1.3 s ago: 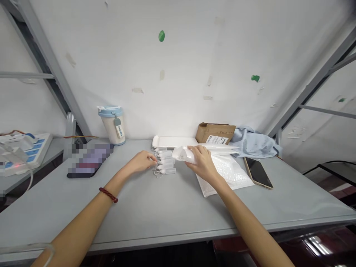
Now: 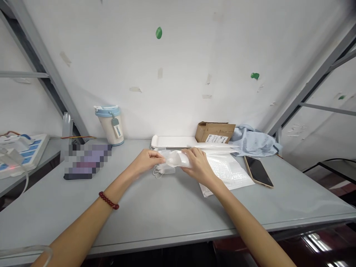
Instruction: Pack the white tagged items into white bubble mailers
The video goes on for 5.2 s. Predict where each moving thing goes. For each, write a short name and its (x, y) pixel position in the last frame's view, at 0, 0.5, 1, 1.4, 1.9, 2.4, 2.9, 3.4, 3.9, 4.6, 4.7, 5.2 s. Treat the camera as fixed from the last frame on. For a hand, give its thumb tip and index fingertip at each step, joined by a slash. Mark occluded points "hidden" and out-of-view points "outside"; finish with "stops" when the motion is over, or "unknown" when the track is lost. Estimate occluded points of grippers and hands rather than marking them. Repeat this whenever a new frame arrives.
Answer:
white bubble mailer: (205, 160) (205, 161) (207, 158) (207, 159) (206, 158) (205, 159) (206, 162) (205, 163) (205, 162) (207, 163) (207, 164) (221, 168)
left hand: (167, 160)/(165, 163) (175, 164)/(165, 174) (157, 166)/(158, 167) (152, 169)/(154, 173) (155, 155)/(152, 159) (163, 152)/(161, 155) (174, 166)/(167, 174) (171, 165)/(168, 172) (172, 159)/(163, 169) (170, 159)/(175, 158) (170, 162)/(177, 158) (186, 169)/(175, 182)
right hand: (183, 165)/(181, 153) (180, 168)/(178, 155) (188, 160)/(186, 149) (187, 161)/(185, 149) (187, 161)/(186, 150) (185, 163)/(184, 151) (180, 168)/(177, 156) (180, 169)/(176, 157) (181, 169)/(179, 149) (185, 164)/(177, 164) (185, 164)/(178, 166) (193, 162)/(187, 167)

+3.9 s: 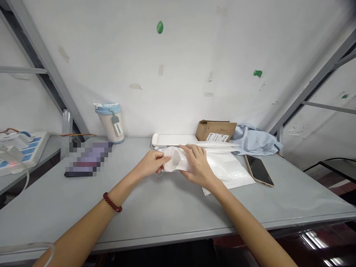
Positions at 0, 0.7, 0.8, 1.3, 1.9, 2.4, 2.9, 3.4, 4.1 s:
white bubble mailer: (206, 160) (209, 162) (209, 162) (225, 166) (232, 157) (225, 160) (227, 161) (230, 163) (229, 169)
left hand: (173, 157)/(163, 167) (171, 157)/(175, 156) (171, 160)/(177, 157) (187, 168)/(176, 180) (204, 171)/(199, 175) (208, 173)/(206, 178) (205, 174)/(203, 180) (172, 145)/(174, 144) (167, 129)/(168, 132)
right hand: (181, 167)/(180, 148) (186, 162)/(178, 162) (186, 163)/(179, 164) (194, 160)/(188, 165) (196, 150)/(198, 156) (197, 153)/(198, 156) (198, 153)/(195, 155) (200, 152)/(196, 154) (209, 150)/(206, 149)

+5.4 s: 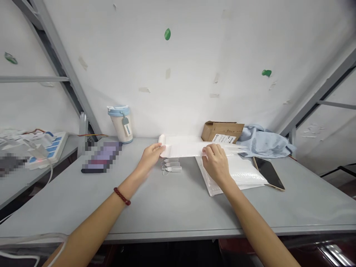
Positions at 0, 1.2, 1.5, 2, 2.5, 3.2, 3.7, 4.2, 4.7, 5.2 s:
white bubble mailer: (192, 148) (211, 163) (217, 158) (215, 159) (215, 161) (215, 161) (211, 163) (217, 159) stops
left hand: (166, 147)/(167, 146) (182, 166)/(172, 173) (165, 150)/(164, 157) (162, 156)/(164, 154) (163, 154)/(164, 155) (172, 155)/(172, 158) (179, 164)/(182, 167) (163, 157)/(162, 161) (165, 172)/(164, 174) (171, 174)/(170, 173)
right hand: (209, 154)/(203, 153) (190, 176)/(186, 149) (195, 162)/(196, 144) (190, 165)/(194, 145) (189, 168)/(192, 148) (188, 169)/(194, 145) (183, 172)/(187, 148) (193, 160)/(199, 142) (195, 157)/(201, 142) (195, 157)/(201, 143)

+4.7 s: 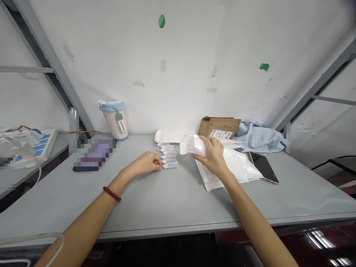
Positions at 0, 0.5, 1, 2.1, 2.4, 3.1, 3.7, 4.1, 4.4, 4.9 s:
white bubble mailer: (216, 154) (216, 153) (215, 155) (215, 159) (214, 160) (213, 163) (215, 165) (215, 166) (214, 166) (211, 167)
left hand: (162, 168)/(161, 171) (167, 170)/(167, 169) (171, 168)/(168, 170) (172, 162)/(168, 165) (173, 164)/(168, 167) (178, 173)/(175, 180) (181, 180)/(179, 188) (180, 185)/(181, 193) (183, 184)/(183, 191) (159, 160)/(158, 163)
right hand: (192, 153)/(198, 138) (192, 153)/(197, 139) (191, 156)/(196, 141) (190, 163)/(190, 149) (188, 169)/(187, 152) (183, 177)/(182, 158) (185, 184)/(182, 167) stops

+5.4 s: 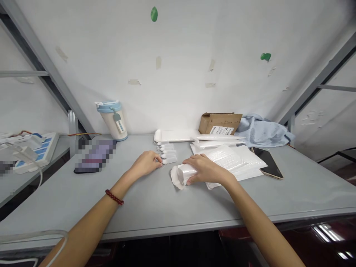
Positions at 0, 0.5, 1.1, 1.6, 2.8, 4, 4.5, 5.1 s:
white bubble mailer: (211, 164) (212, 164) (202, 160) (198, 163) (201, 153) (218, 152) (242, 130) (236, 153)
left hand: (162, 164)/(162, 165) (165, 162)/(162, 164) (181, 170)/(178, 171) (180, 168)/(181, 165) (171, 150)/(169, 159) (181, 159)/(182, 163) (202, 150)/(203, 151) (183, 143)/(186, 146)
right hand: (187, 184)/(183, 166) (187, 183)/(182, 165) (181, 173)/(180, 156) (176, 176)/(175, 152) (193, 158)/(180, 154) (190, 154)/(187, 160) (199, 146)/(201, 132) (205, 150)/(211, 153)

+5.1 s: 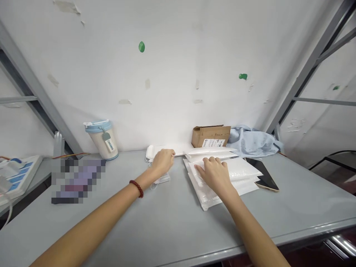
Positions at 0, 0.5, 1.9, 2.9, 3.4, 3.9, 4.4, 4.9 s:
white bubble mailer: (225, 170) (239, 174) stops
white bubble mailer: (172, 151) (173, 150) (166, 156) (197, 170) (200, 176) (204, 174) stops
white tag with string loop: (162, 179) (162, 179) (162, 179) hidden hidden (162, 181) (163, 181) (155, 175)
left hand: (176, 159)/(178, 162) (169, 154)/(172, 157) (161, 166)/(168, 167) (170, 171)/(169, 175) (174, 171)/(165, 183) (158, 180)/(155, 183) (153, 186)/(152, 190) (148, 175)/(144, 180)
right hand: (198, 165)/(205, 168) (199, 163)/(204, 164) (185, 169)/(179, 160) (182, 181)/(172, 162) (181, 186)/(173, 161) (184, 170)/(184, 155) (183, 171)/(182, 157) (184, 175)/(181, 160)

